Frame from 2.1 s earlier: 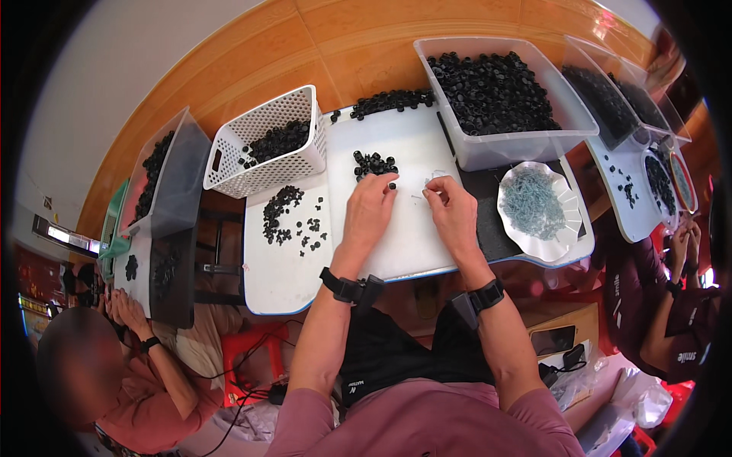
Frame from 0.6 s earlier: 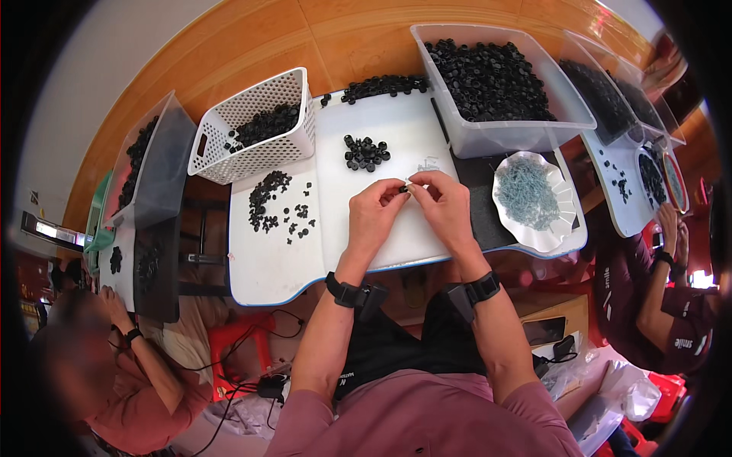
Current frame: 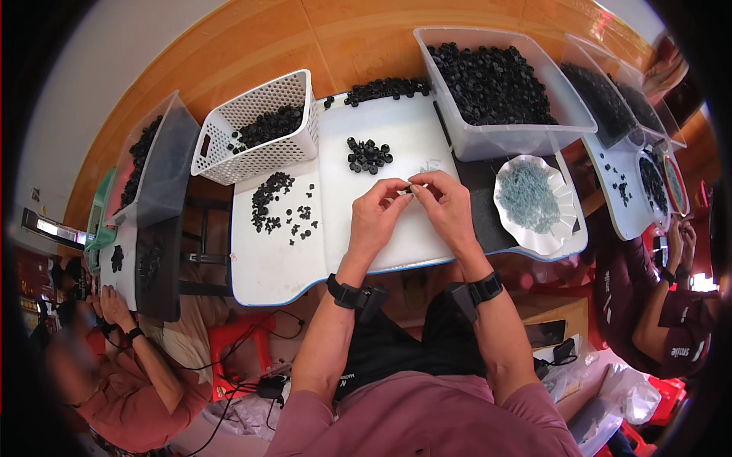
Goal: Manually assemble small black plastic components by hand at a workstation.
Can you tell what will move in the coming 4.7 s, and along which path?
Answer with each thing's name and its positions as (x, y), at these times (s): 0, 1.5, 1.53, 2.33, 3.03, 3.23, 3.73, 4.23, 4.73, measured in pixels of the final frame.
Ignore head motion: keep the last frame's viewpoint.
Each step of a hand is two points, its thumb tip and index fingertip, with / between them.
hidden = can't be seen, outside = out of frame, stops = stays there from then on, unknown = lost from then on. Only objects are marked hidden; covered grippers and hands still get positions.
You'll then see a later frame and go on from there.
small black plastic cap: hidden (376, 174) (376, 175) (400, 193) stops
left hand: (408, 197)/(405, 186) (375, 184)/(368, 169) (376, 184)/(369, 169) (401, 201)/(396, 186) (401, 202)/(396, 186) (401, 201)/(397, 187) (398, 201)/(396, 187) (401, 203)/(396, 190) (405, 204)/(398, 194)

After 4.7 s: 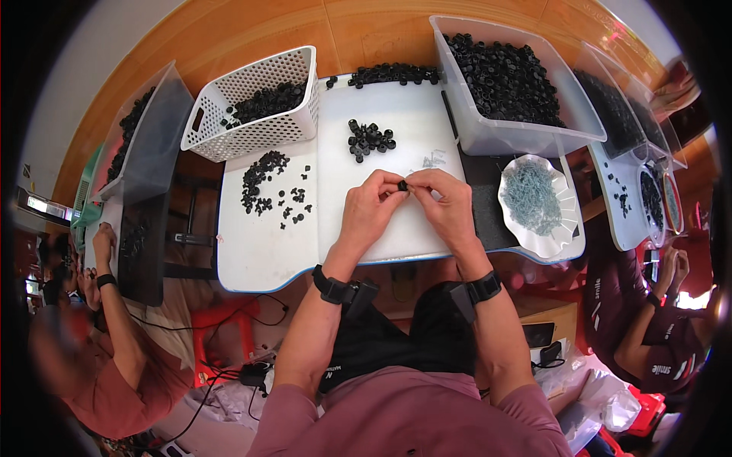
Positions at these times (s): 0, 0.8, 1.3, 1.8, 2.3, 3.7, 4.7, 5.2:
small black plastic cap: (403, 185) (399, 185) (398, 183) (397, 181) (375, 170) (404, 180) (404, 174) hidden
left hand: (405, 193)/(398, 183) (402, 192)/(397, 182) (400, 189)/(400, 178) (399, 187)/(398, 180) (379, 173)/(376, 165) (406, 185)/(400, 175) (403, 180)/(398, 169) (401, 183)/(399, 167)
right hand: (414, 186)/(412, 181) (411, 191)/(408, 185) (413, 190)/(408, 181) (424, 174)/(426, 168) (424, 170)/(426, 166) (414, 178)/(414, 171) stops

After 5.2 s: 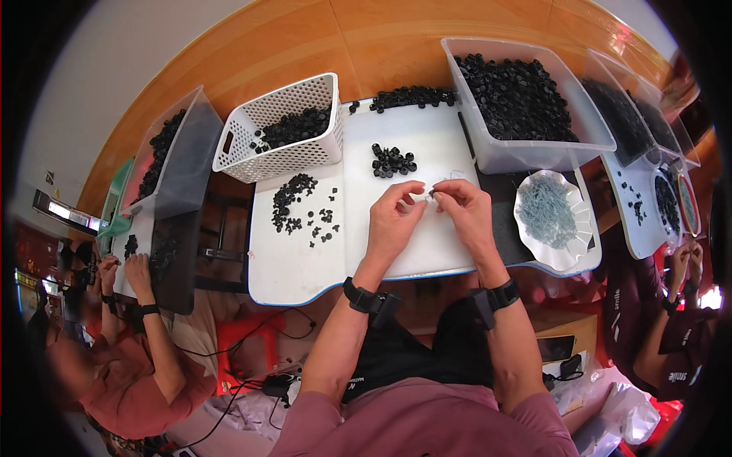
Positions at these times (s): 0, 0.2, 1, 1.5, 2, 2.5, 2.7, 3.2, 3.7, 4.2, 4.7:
left hand: (422, 203)/(419, 188) (403, 183)/(396, 171) (414, 202)/(412, 188) (416, 208)/(415, 193) (416, 208)/(413, 191) (420, 208)/(417, 196) (422, 209)/(417, 196) (422, 208)/(417, 195) (424, 209)/(418, 195) (422, 209)/(417, 197) (417, 205)/(415, 194)
right hand: (436, 194)/(433, 189) (438, 190)/(437, 184) (437, 194)/(438, 185) (432, 201)/(430, 193) (431, 201)/(429, 193) (432, 202)/(429, 194) (432, 202)/(429, 193) (433, 202)/(428, 194) (432, 201)/(431, 195) (431, 202)/(429, 198) (426, 207)/(422, 198)

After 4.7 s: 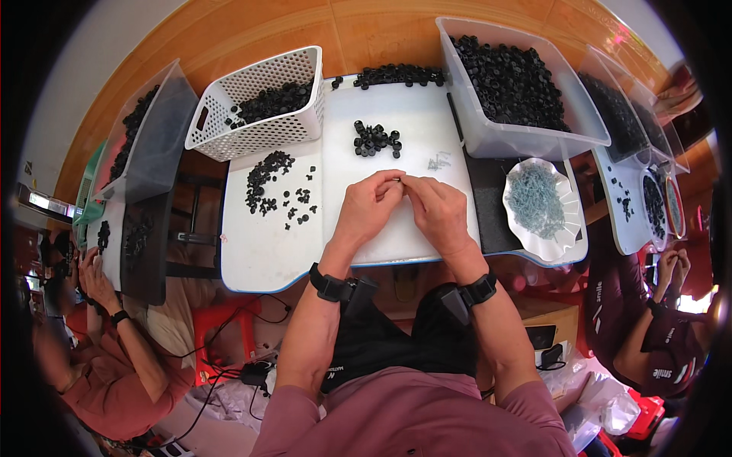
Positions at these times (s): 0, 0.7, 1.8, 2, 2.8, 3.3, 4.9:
small black plastic cap: (400, 181) (393, 178) (395, 173) (394, 171) (289, 89) hidden hidden
left hand: (401, 187)/(400, 175) (399, 182)/(397, 174) (401, 180)/(396, 170) (399, 176)/(395, 166) (301, 94)/(293, 81) (393, 162)/(382, 153) (415, 179)/(414, 166)
right hand: (412, 189)/(408, 180) (450, 172)/(451, 161) (454, 155)/(455, 154) (445, 158)/(447, 158) (433, 161)/(435, 158) (433, 163)/(434, 157) (421, 175)/(424, 171)

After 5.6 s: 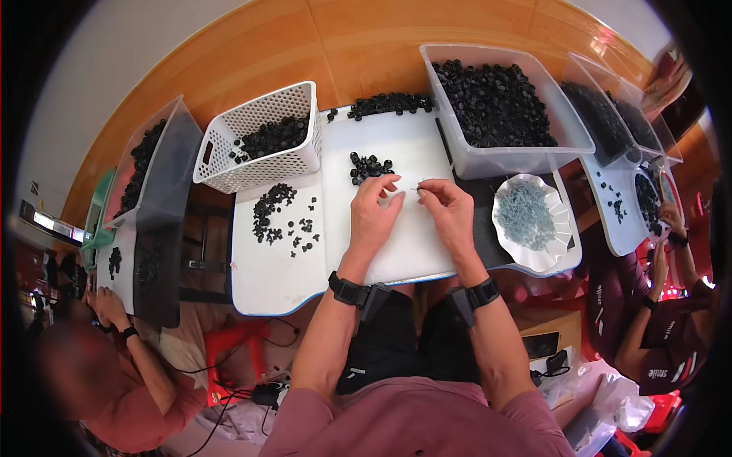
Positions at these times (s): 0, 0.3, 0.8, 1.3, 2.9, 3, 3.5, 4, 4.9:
small black plastic cap: hidden (388, 175) (401, 195) (403, 199) (404, 199) (404, 200) (403, 200) (397, 196) (387, 189)
left hand: (399, 196)/(398, 180) (382, 180)/(389, 168) (403, 203)/(397, 190) (406, 206)/(401, 190) (405, 206)/(400, 194) (405, 207)/(401, 194) (404, 207)/(402, 194) (402, 204)/(401, 195) (391, 194)/(389, 185)
right hand: (417, 193)/(416, 185) (422, 189)/(422, 183) (415, 196)/(417, 190) (411, 200)/(412, 193) (417, 199)/(413, 194) (417, 200)/(414, 195) (414, 207)/(408, 201) (411, 205)/(407, 194) (433, 196)/(428, 189)

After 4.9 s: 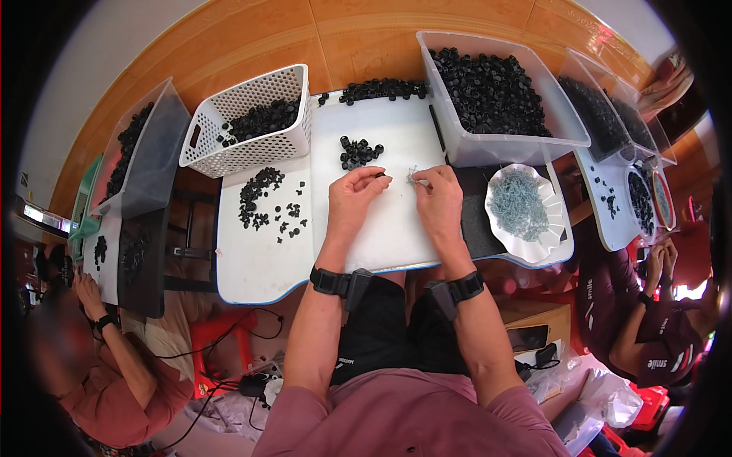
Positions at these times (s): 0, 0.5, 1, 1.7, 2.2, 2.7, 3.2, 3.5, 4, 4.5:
small black plastic cap: hidden hidden hidden hidden hidden (354, 176) (393, 187) (393, 189) (392, 190) hidden
left hand: (384, 179)/(382, 170) (379, 176)/(379, 169) (381, 177)/(378, 169) (302, 136)/(294, 123) (340, 173)/(341, 162) (352, 183)/(347, 177) (389, 194)/(387, 182) (390, 195)/(389, 183) (394, 197)/(389, 184) (395, 198)/(391, 186)
right hand: (426, 183)/(421, 176) (424, 182)/(422, 177) (423, 181)/(423, 179) (428, 179)/(423, 171) (423, 178)/(424, 173) (410, 185)/(412, 178) (405, 186)/(406, 180) (405, 187)/(406, 182) (400, 193)/(401, 189) (400, 193)/(401, 189)

